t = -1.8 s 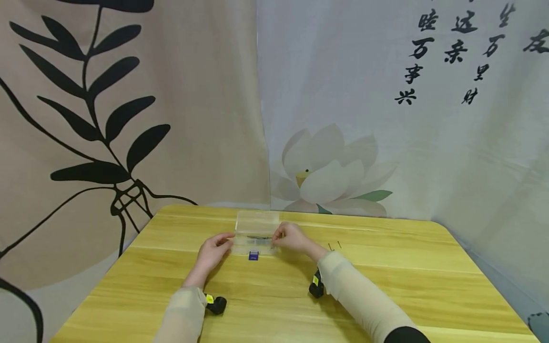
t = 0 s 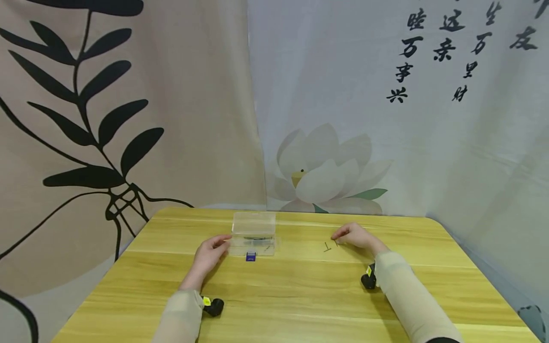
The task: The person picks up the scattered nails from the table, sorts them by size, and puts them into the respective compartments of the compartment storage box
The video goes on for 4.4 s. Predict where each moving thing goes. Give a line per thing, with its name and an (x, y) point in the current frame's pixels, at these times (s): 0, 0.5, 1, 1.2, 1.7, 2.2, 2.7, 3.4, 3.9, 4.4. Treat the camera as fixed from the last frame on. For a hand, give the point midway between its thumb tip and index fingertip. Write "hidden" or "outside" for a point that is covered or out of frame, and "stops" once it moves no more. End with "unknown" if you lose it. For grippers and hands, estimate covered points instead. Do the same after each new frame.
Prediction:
small dark nail: (336, 243) (336, 243) (336, 243) (335, 243) (332, 244) (331, 241) (330, 238) (324, 223) (317, 215) (308, 216)
right hand: (329, 239) (328, 240) (328, 241) (328, 241) (329, 241) (328, 238) (327, 235) (319, 219) (313, 214) (304, 214)

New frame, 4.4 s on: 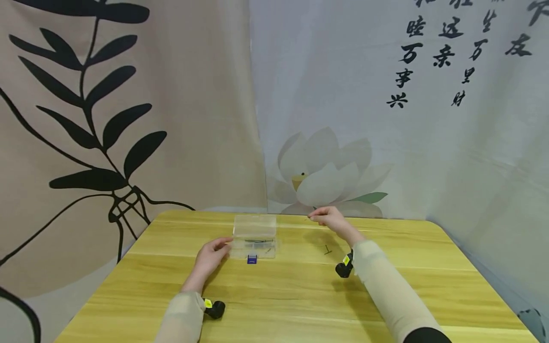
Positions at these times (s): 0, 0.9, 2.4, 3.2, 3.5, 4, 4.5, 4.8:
small dark nail: (309, 218) (288, 224) (270, 246) hidden hidden hidden hidden hidden
right hand: (305, 217) (284, 222) (266, 243) (274, 236) (291, 227) (318, 236) (324, 245) (325, 250)

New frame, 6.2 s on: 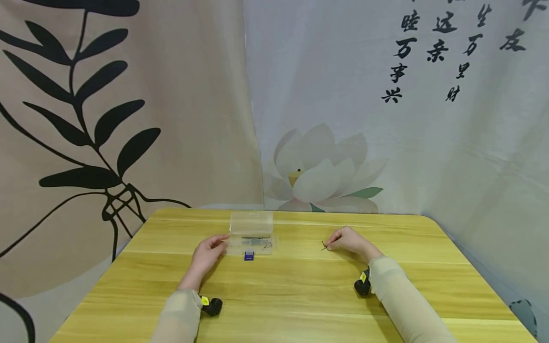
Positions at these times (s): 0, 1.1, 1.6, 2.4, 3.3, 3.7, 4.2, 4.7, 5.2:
small dark nail: (325, 248) (324, 227) (316, 218) (301, 219) (275, 226) (270, 233) (267, 242) hidden hidden
right hand: (321, 245) (319, 224) (312, 216) (297, 218) (271, 224) (265, 229) (263, 239) (264, 238) (286, 226)

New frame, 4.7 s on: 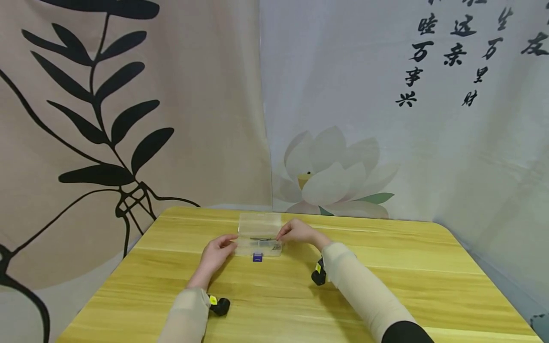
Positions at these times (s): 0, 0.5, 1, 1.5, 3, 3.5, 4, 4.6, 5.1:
small dark nail: (333, 248) (333, 248) (333, 248) (333, 248) (331, 249) (330, 249) (330, 249) (332, 241) (329, 227)
right hand: (273, 240) (295, 228) (318, 232) (325, 239) (325, 245) (325, 246) (326, 245) (327, 238) (325, 224)

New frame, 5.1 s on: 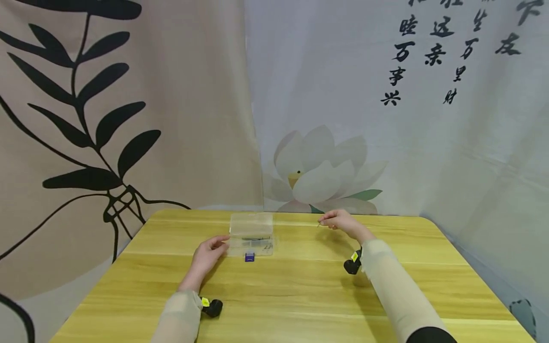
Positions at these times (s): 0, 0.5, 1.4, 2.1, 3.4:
small dark nail: (319, 225) (314, 219) (285, 231) (269, 240) hidden
right hand: (315, 222) (309, 217) (281, 228) (265, 237) (280, 234)

